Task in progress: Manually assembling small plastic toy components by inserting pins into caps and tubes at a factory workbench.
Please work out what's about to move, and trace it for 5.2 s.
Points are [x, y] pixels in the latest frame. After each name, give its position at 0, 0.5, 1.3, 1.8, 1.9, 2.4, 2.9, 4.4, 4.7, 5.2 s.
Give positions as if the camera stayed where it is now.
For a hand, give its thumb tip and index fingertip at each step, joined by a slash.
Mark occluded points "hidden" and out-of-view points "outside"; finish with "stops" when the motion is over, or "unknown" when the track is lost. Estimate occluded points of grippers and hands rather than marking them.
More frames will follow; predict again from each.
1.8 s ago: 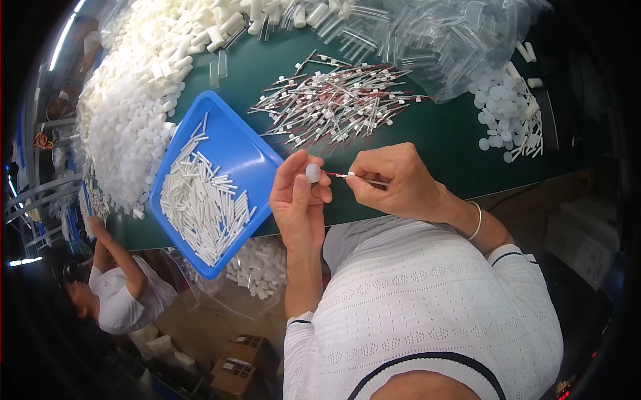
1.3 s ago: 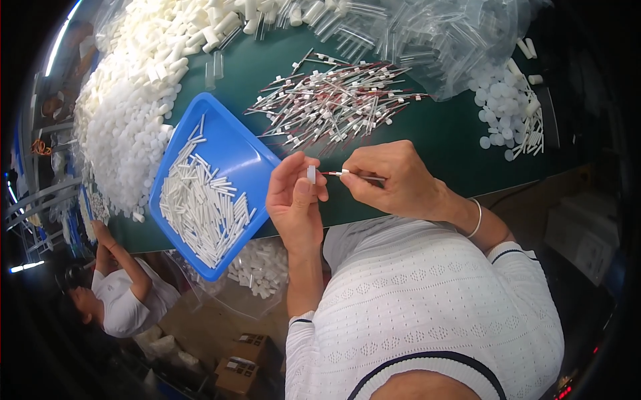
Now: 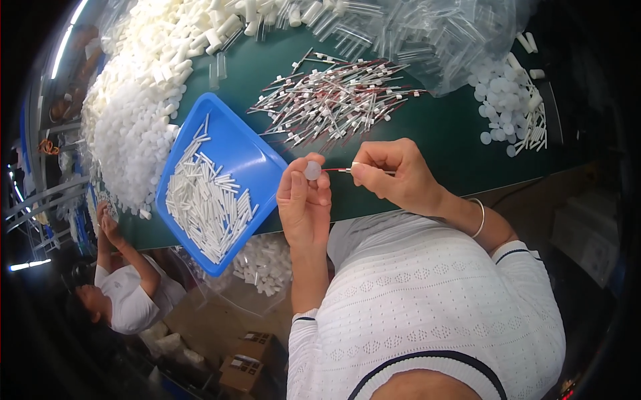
translucent round cap: [312, 171] [316, 173] [328, 178] [340, 161] [347, 140] [332, 123] hidden [343, 95] [320, 122] [342, 121]
red-wired pin with white collar: [353, 170] [349, 173] [344, 178] [340, 181] [338, 158] [317, 138] [309, 151] [335, 102] hidden hidden
thin white sleeve: [207, 123] [207, 123] [207, 123] [222, 126] [236, 135] [302, 156] [306, 157] [328, 105] [300, 140] [321, 134]
white foam cylinder: hidden hidden hidden hidden hidden hidden hidden [192, 89] [306, 145] [324, 144]
left hand: [288, 175]/[299, 157] [303, 177]/[300, 150] [342, 185]/[326, 164] [215, 127]/[211, 128] [235, 141]/[231, 140] [302, 165]/[297, 152] [296, 166]/[295, 157] [192, 95]/[193, 91] [309, 154]/[303, 140] [309, 155]/[305, 139]
right hand: [357, 169]/[363, 184] [353, 174]/[360, 177] [339, 178]/[328, 175] [347, 160]/[328, 155] [353, 138]/[337, 130] [342, 128]/[323, 112] [311, 149]/[314, 151] [343, 93]/[333, 92] [330, 116]/[313, 118] [355, 114]/[336, 117]

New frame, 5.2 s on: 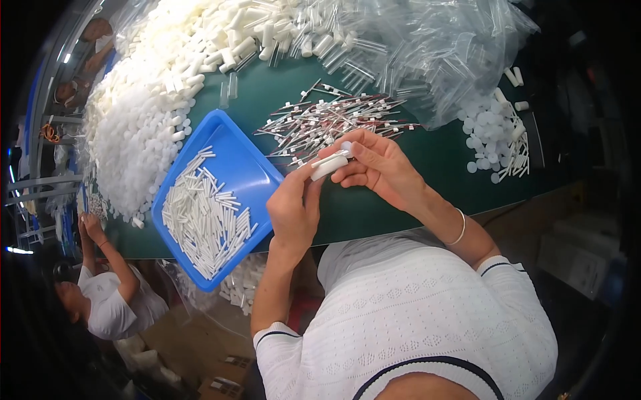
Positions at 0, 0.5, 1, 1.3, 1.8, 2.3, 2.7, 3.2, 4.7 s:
translucent round cap: [347, 147] [343, 153] hidden hidden hidden hidden [349, 189] hidden hidden
white foam cylinder: [329, 167] [324, 164] [376, 141] [385, 135] [355, 167] [348, 189] [345, 191] [340, 203] [249, 302]
clear plastic tube: hidden hidden hidden [346, 75] [341, 171] [341, 193] [342, 193] [339, 203] [249, 302]
left hand: [313, 176]/[311, 161] [321, 173]/[315, 156] [351, 80]/[364, 69] [349, 77]/[347, 63] [339, 176]/[345, 158] [337, 187]/[350, 188] [342, 190]/[345, 191] [349, 204]/[340, 190] [255, 300]/[252, 291]
right hand: [359, 142]/[341, 143] [345, 165]/[337, 153] [381, 150]/[381, 134] [391, 143]/[389, 128] [367, 176]/[361, 165] [358, 194]/[356, 187] [357, 194]/[348, 186] [355, 201]/[344, 192] [346, 147]/[352, 134]

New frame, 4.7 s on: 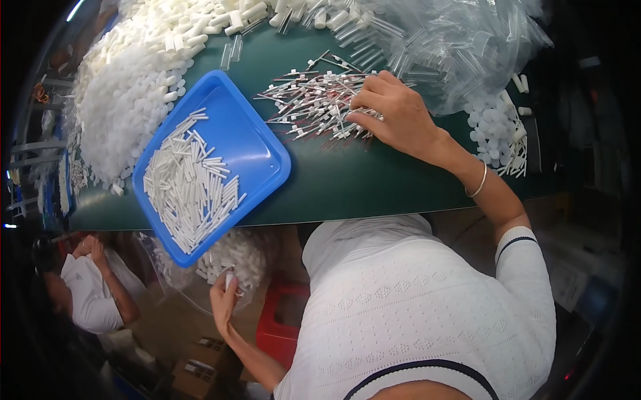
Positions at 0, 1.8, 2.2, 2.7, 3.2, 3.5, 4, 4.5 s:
translucent round cap: hidden [313, 158] [317, 161] [329, 170] [346, 157] [355, 147] [342, 123] [336, 121]
red-wired pin with white collar: hidden [351, 166] [350, 168] [337, 169] [350, 168] [356, 166] [329, 139] [321, 136]
thin white sleeve: hidden hidden hidden hidden hidden hidden [217, 144] [301, 153]
left hand: [236, 279]/[232, 269] [302, 162]/[309, 140] [311, 168]/[310, 144] [329, 179]/[323, 158] [207, 130]/[208, 123] [209, 120]/[208, 118] [230, 131]/[229, 128] [301, 162]/[298, 146]
right hand: [353, 120]/[361, 108] [360, 167]/[369, 170] [356, 169]/[363, 171] [337, 175]/[338, 172] [346, 161]/[337, 163] [359, 142]/[348, 145] [351, 117]/[327, 114] [347, 119]/[325, 109]

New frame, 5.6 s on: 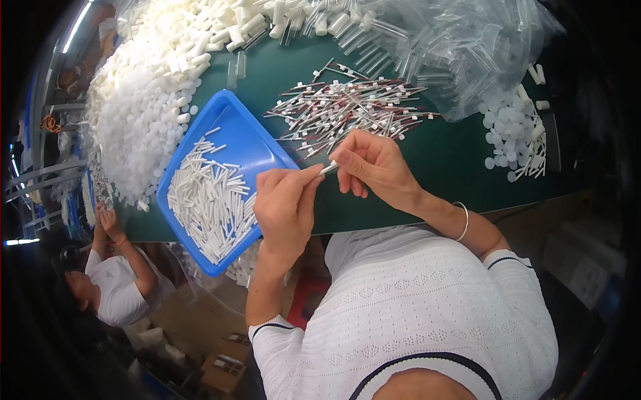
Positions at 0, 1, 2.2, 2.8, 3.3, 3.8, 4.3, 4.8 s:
translucent round cap: hidden [366, 134] hidden hidden hidden hidden [365, 179] [367, 190]
red-wired pin with white collar: [335, 164] [358, 143] hidden hidden hidden hidden hidden hidden
thin white sleeve: [327, 169] [341, 150] hidden hidden hidden hidden hidden hidden
white foam cylinder: hidden [250, 125] [331, 156] [377, 127] [353, 176] [360, 188] [354, 187] [363, 194]
clear plastic tube: hidden hidden hidden [304, 107] [331, 174] [350, 189] [353, 188] [362, 196]
left hand: [315, 179]/[317, 167] [247, 129]/[237, 121] [304, 131]/[305, 121] [303, 119]/[304, 94] [341, 179]/[343, 159] [349, 177]/[351, 188] [360, 190]/[352, 178] [363, 195]/[368, 207]
right hand: [340, 155]/[339, 164] [368, 137]/[352, 128] [351, 160]/[345, 141] [388, 139]/[383, 119] [364, 182]/[350, 168] [380, 189]/[372, 186] [375, 188]/[359, 171] [372, 196]/[360, 185]

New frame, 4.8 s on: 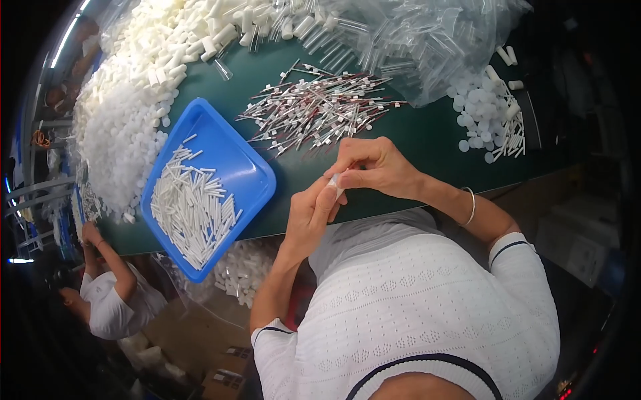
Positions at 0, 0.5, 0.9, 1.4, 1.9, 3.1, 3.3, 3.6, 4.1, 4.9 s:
translucent round cap: [337, 180] [323, 172] [293, 218] hidden hidden hidden hidden hidden hidden hidden
white foam cylinder: [333, 184] [331, 191] [301, 234] hidden hidden hidden hidden hidden hidden hidden
clear plastic tube: [332, 186] [331, 191] [301, 234] hidden hidden hidden hidden hidden hidden hidden
translucent round cap: hidden hidden hidden hidden hidden [295, 162] [295, 165] [295, 168] [310, 171] [324, 168]
red-wired pin with white collar: hidden hidden hidden hidden [321, 183] [328, 169] [331, 167] [331, 171] [320, 169] [312, 152]
left hand: [332, 184]/[341, 199] [309, 177]/[348, 190] [293, 229]/[310, 212] [245, 282]/[252, 281] [312, 165]/[318, 162] [282, 166]/[287, 144] [282, 170]/[286, 148] [283, 172]/[286, 149] [304, 176]/[304, 157] [196, 160]/[195, 154]
right hand: [341, 185]/[329, 175] [343, 209]/[328, 165] [341, 242]/[307, 206] [327, 130]/[321, 125] [336, 177]/[323, 165] [333, 170]/[335, 171] [336, 168]/[340, 169] [337, 172]/[341, 172] [328, 173]/[330, 172] [328, 175]/[314, 170]

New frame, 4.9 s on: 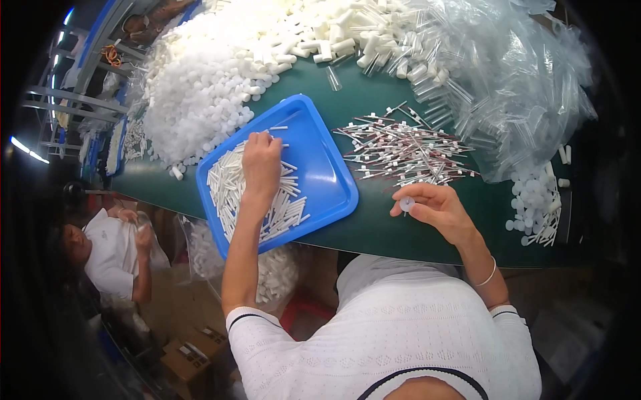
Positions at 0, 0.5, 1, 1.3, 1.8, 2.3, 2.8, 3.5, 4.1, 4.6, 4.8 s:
translucent round cap: [407, 204] [424, 166] [419, 185] [419, 181] [420, 176] [405, 182] [412, 188] [429, 190] [445, 192] [427, 208] [410, 216]
red-wired pin with white collar: [407, 188] [410, 177] [408, 191] [392, 203] [412, 180] hidden hidden hidden hidden hidden hidden
thin white sleeve: hidden [380, 188] [389, 195] [388, 204] [398, 179] [382, 191] [392, 199] hidden hidden hidden hidden
white foam cylinder: hidden hidden hidden hidden hidden [383, 189] [389, 195] [402, 185] [422, 189] [409, 213] [402, 219]
clear plastic tube: [333, 78] [333, 78] [333, 78] [333, 78] [333, 78] [333, 78] [333, 78] [336, 74] [402, 193] [403, 214] [401, 219]
left hand: [277, 146]/[279, 141] [379, 197]/[380, 182] [387, 201]/[387, 192] [381, 208]/[385, 200] [250, 92]/[255, 83] [380, 200]/[377, 181] [376, 201]/[381, 188] [346, 85]/[335, 89] [403, 206]/[410, 177] [394, 225]/[399, 209] [401, 216]/[403, 215]
right hand: [408, 211]/[397, 203] [430, 170]/[420, 156] [424, 190]/[416, 177] [396, 203]/[395, 199] [419, 188]/[418, 167] [411, 185]/[398, 174] [423, 184]/[405, 182] [408, 196]/[410, 182] [429, 196]/[426, 180] [429, 221]/[426, 203] [417, 220]/[413, 213]

